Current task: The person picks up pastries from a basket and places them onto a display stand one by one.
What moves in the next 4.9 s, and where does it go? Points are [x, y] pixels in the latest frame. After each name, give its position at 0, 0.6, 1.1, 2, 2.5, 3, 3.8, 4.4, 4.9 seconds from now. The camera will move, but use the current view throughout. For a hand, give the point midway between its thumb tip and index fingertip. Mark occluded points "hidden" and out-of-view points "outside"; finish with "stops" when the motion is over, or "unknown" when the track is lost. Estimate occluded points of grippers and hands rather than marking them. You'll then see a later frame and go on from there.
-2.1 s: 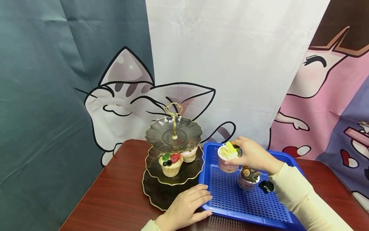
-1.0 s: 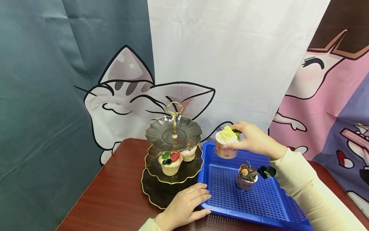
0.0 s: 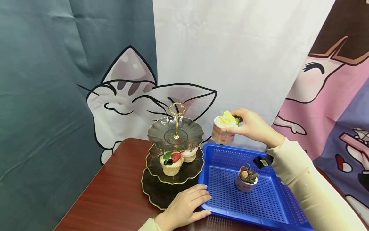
clear dessert cup with white cream and yellow topping: [225, 129] [210, 117] [196, 116] [187, 119] [183, 120] stops
right hand: [226, 124] [211, 113] [195, 113] [185, 114] [181, 116] [182, 115] [187, 114] [193, 113] [198, 113]

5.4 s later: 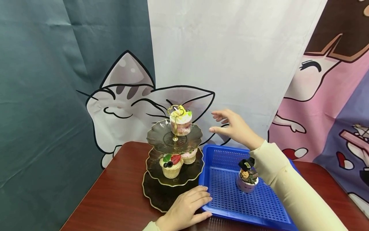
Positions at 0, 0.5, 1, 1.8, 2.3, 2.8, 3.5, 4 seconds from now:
right hand: [211, 121] [218, 131] [223, 139] [233, 150] [237, 155] [240, 161] [247, 168] [247, 170]

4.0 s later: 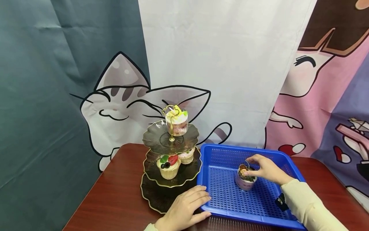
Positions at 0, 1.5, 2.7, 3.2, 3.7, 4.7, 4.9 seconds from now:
clear dessert cup with chocolate and cookie topping: [246, 179] [246, 177] [245, 176] [245, 172] [245, 170] [241, 164] [240, 164]
right hand: [245, 168] [246, 178] [246, 176] [245, 170] [245, 169] [241, 163] [240, 162]

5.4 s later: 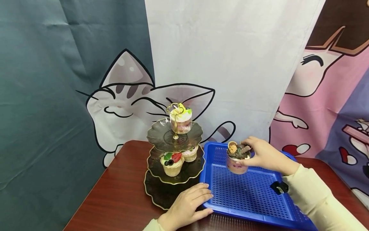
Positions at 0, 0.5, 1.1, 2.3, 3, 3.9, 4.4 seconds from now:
clear dessert cup with chocolate and cookie topping: [238, 158] [233, 155] [228, 150] [214, 135] [196, 130] [185, 133] [183, 136]
right hand: [238, 157] [233, 152] [230, 146] [216, 129] [196, 127] [183, 131] [181, 133]

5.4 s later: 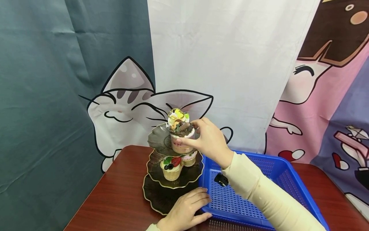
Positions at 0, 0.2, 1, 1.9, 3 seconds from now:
right hand: [184, 133] [185, 133] [194, 131] [210, 140] [222, 163]

